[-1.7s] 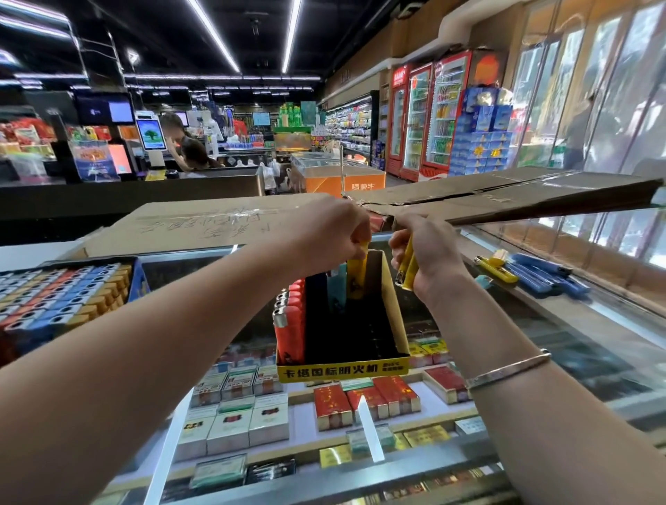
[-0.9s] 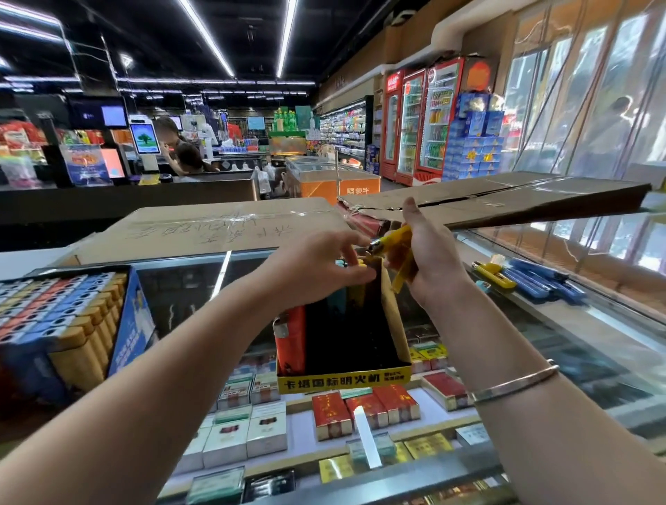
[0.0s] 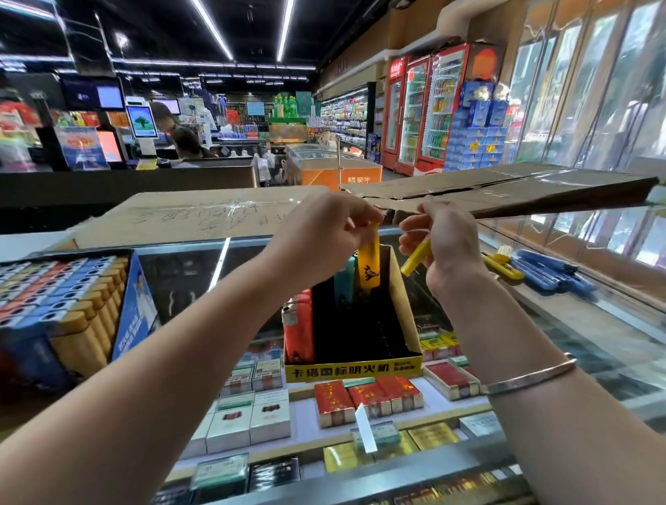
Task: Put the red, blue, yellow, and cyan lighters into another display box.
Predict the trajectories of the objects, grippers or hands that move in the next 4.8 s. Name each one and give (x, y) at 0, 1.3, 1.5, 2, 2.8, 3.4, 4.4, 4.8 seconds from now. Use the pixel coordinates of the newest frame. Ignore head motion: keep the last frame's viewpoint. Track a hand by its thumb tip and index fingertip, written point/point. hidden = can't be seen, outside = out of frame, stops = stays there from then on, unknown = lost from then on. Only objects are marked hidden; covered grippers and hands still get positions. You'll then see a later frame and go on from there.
yellow lighter: (368, 258) (368, 278) (364, 279) (364, 279) hidden hidden hidden hidden
yellow lighter: (416, 255) (412, 251) (403, 234) (375, 207) (370, 296) (365, 286) (370, 288) (369, 282)
left hand: (374, 229)/(386, 214) (372, 276)/(390, 246) (390, 252)/(393, 235) (353, 208)/(361, 189) (379, 278)/(372, 272) (379, 265)/(375, 253) (379, 262)/(382, 257) (374, 279)/(385, 257)
right hand: (428, 196)/(416, 205) (439, 187)/(416, 210) (430, 177)/(411, 206) (383, 187)/(382, 196) (409, 193)/(396, 208) (384, 223)/(380, 233) (391, 255)/(375, 245) (388, 253)/(374, 245)

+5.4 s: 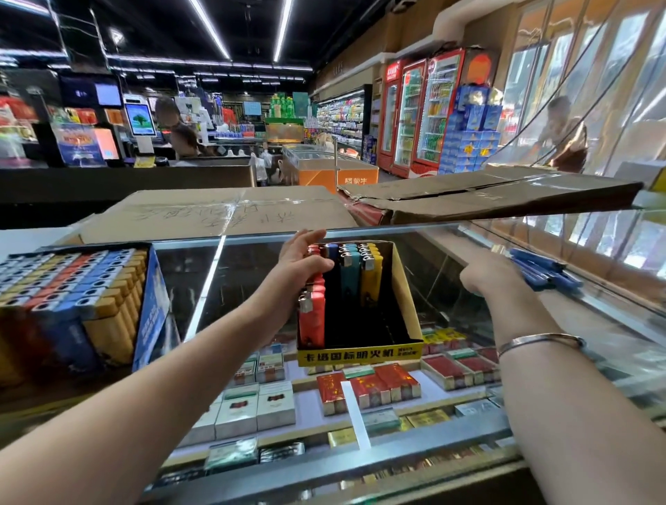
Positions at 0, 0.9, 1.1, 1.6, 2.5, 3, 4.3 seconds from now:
yellow lighter: hidden hidden hidden (450, 279) (360, 256) (360, 254) (378, 280)
yellow lighter: hidden hidden hidden (438, 262) (360, 210) (367, 207) (433, 199)
cyan lighter: hidden (462, 252) (458, 253) (450, 260) (375, 232) (385, 226) (433, 223)
left hand: (335, 267)/(338, 231) (340, 264)/(343, 244) (331, 262)/(342, 243) (339, 269)/(346, 241) (350, 246)/(349, 221) (360, 244)/(359, 216) (380, 264)/(398, 250)
right hand: (476, 279)/(483, 268) (470, 264)/(476, 248) (463, 262)/(463, 245) (426, 277)/(418, 237) (344, 233)/(342, 226) (352, 216)/(345, 232) (412, 194)/(407, 212)

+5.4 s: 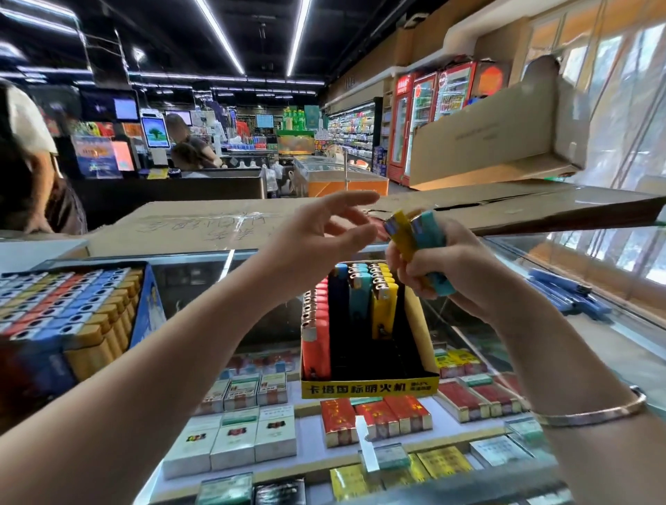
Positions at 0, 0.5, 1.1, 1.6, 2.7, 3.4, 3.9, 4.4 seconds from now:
yellow lighter: (406, 242) (397, 264) (373, 304) (385, 318) (391, 319) stops
cyan lighter: (432, 250) (431, 261) (456, 244) (452, 250) (387, 270) (355, 284) (359, 298) (361, 302)
left hand: (375, 233)/(386, 197) (380, 260)/(395, 231) (379, 280)/(402, 262) (398, 299)/(411, 289) (393, 254)/(399, 232) (358, 275)/(373, 252) (362, 294)/(369, 268) (363, 282)/(377, 279)
right hand: (402, 273)/(395, 248) (394, 257)/(381, 258) (425, 224)/(420, 226) (424, 228)/(418, 229) (398, 204)/(349, 200) (397, 238)/(383, 257) (383, 254)/(374, 260) (384, 250)/(377, 258)

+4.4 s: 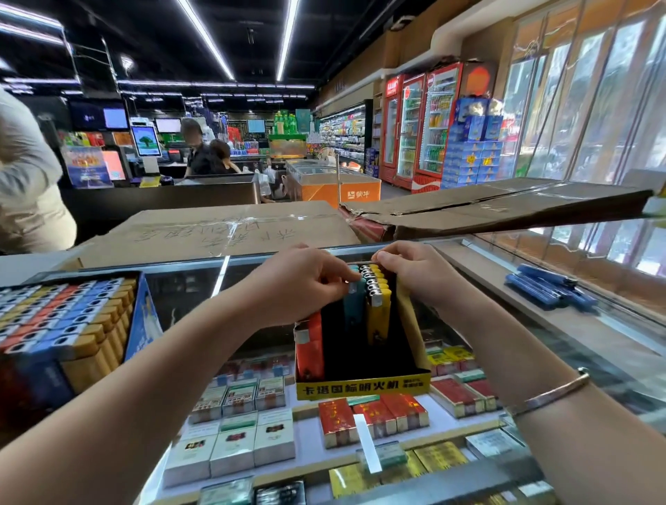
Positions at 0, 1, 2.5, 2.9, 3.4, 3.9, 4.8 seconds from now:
blue lighter: hidden hidden hidden hidden (504, 381) (515, 387) (352, 234)
blue lighter: hidden hidden (425, 290) (436, 258) (473, 293) (477, 307) (403, 214)
left hand: (355, 282)/(368, 280) (334, 285)/(344, 261) (338, 286)/(348, 264) (339, 287)/(350, 265) (340, 287)/(352, 266) (338, 285)/(352, 265) (347, 267)/(343, 242)
right hand: (374, 251)/(368, 259) (503, 286)/(534, 270) (427, 305)/(422, 293) (437, 266)/(440, 260) (476, 334)/(475, 321) (465, 346)/(484, 334) (377, 214)/(381, 211)

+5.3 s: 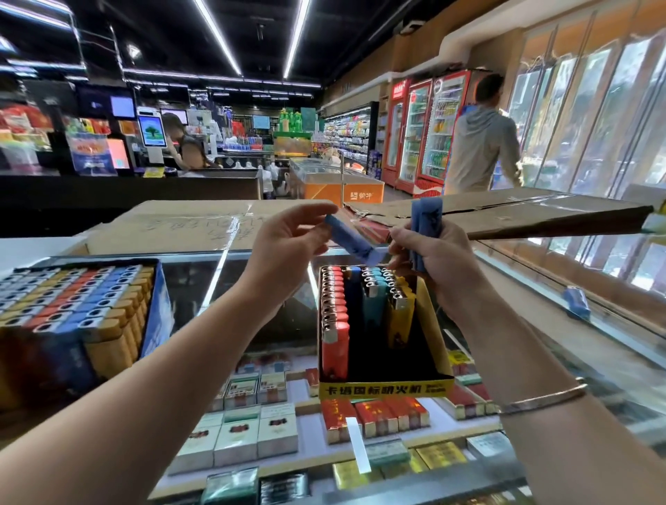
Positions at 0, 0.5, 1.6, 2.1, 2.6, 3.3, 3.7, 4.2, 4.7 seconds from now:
blue lighter: (354, 241) (352, 291) (354, 297) (354, 297) (354, 297) hidden hidden hidden hidden
blue lighter: (418, 233) (428, 230) (416, 229) (398, 232) (384, 231) (350, 261) (352, 280) (354, 300) (354, 303)
blue lighter: (431, 229) (439, 227) (434, 228) (423, 230) (435, 227) (448, 235) (446, 236) (444, 236) (405, 238)
left hand: (328, 228)/(340, 210) (359, 268)/(371, 261) (367, 246)/(377, 242) (400, 261)/(390, 222) (379, 246)/(387, 218) (361, 230)/(353, 230) (367, 261)/(362, 245) (360, 272)/(359, 273) (366, 243)/(373, 231)
right hand: (390, 228)/(395, 233) (400, 224)/(404, 231) (399, 224)/(389, 221) (394, 218)/(387, 232) (399, 219)/(412, 226) (418, 219)/(420, 230) (415, 220)/(415, 232) (412, 221)/(415, 233) (387, 254)/(389, 233)

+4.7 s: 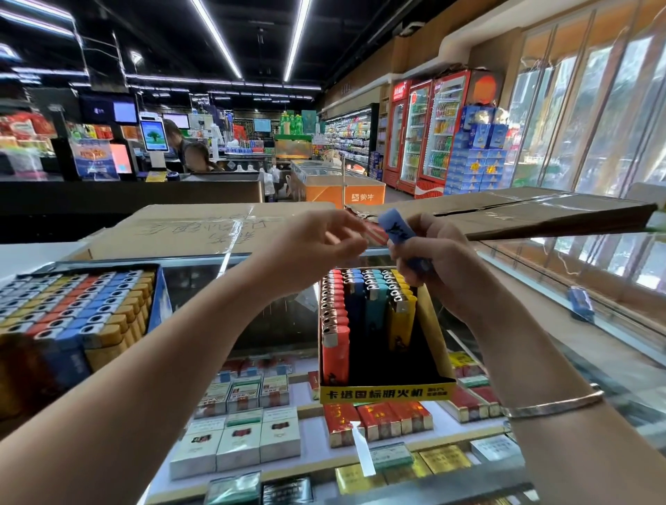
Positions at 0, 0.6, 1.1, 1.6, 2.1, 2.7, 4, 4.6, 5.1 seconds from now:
blue lighter: (405, 241) (378, 240) (359, 257) (355, 271) (356, 305) (356, 310) (356, 310) hidden hidden
blue lighter: (581, 303) (581, 303) (581, 303) (581, 303) (581, 303) (581, 303) (457, 271) (373, 287) (360, 306)
left hand: (366, 246)/(373, 234) (365, 260)/(372, 240) (365, 259)/(373, 233) (367, 266)/(376, 233) (365, 282)/(373, 275) (370, 284)/(365, 288) (359, 286)/(368, 265) (358, 292)/(359, 272) (357, 291)/(359, 272)
right hand: (388, 257)/(389, 236) (380, 260)/(378, 240) (400, 231)/(405, 225) (402, 232)/(403, 231) (395, 265)/(393, 257) (426, 243)/(421, 240) (447, 280)/(441, 262) (377, 263)/(377, 255) (365, 294)/(346, 272)

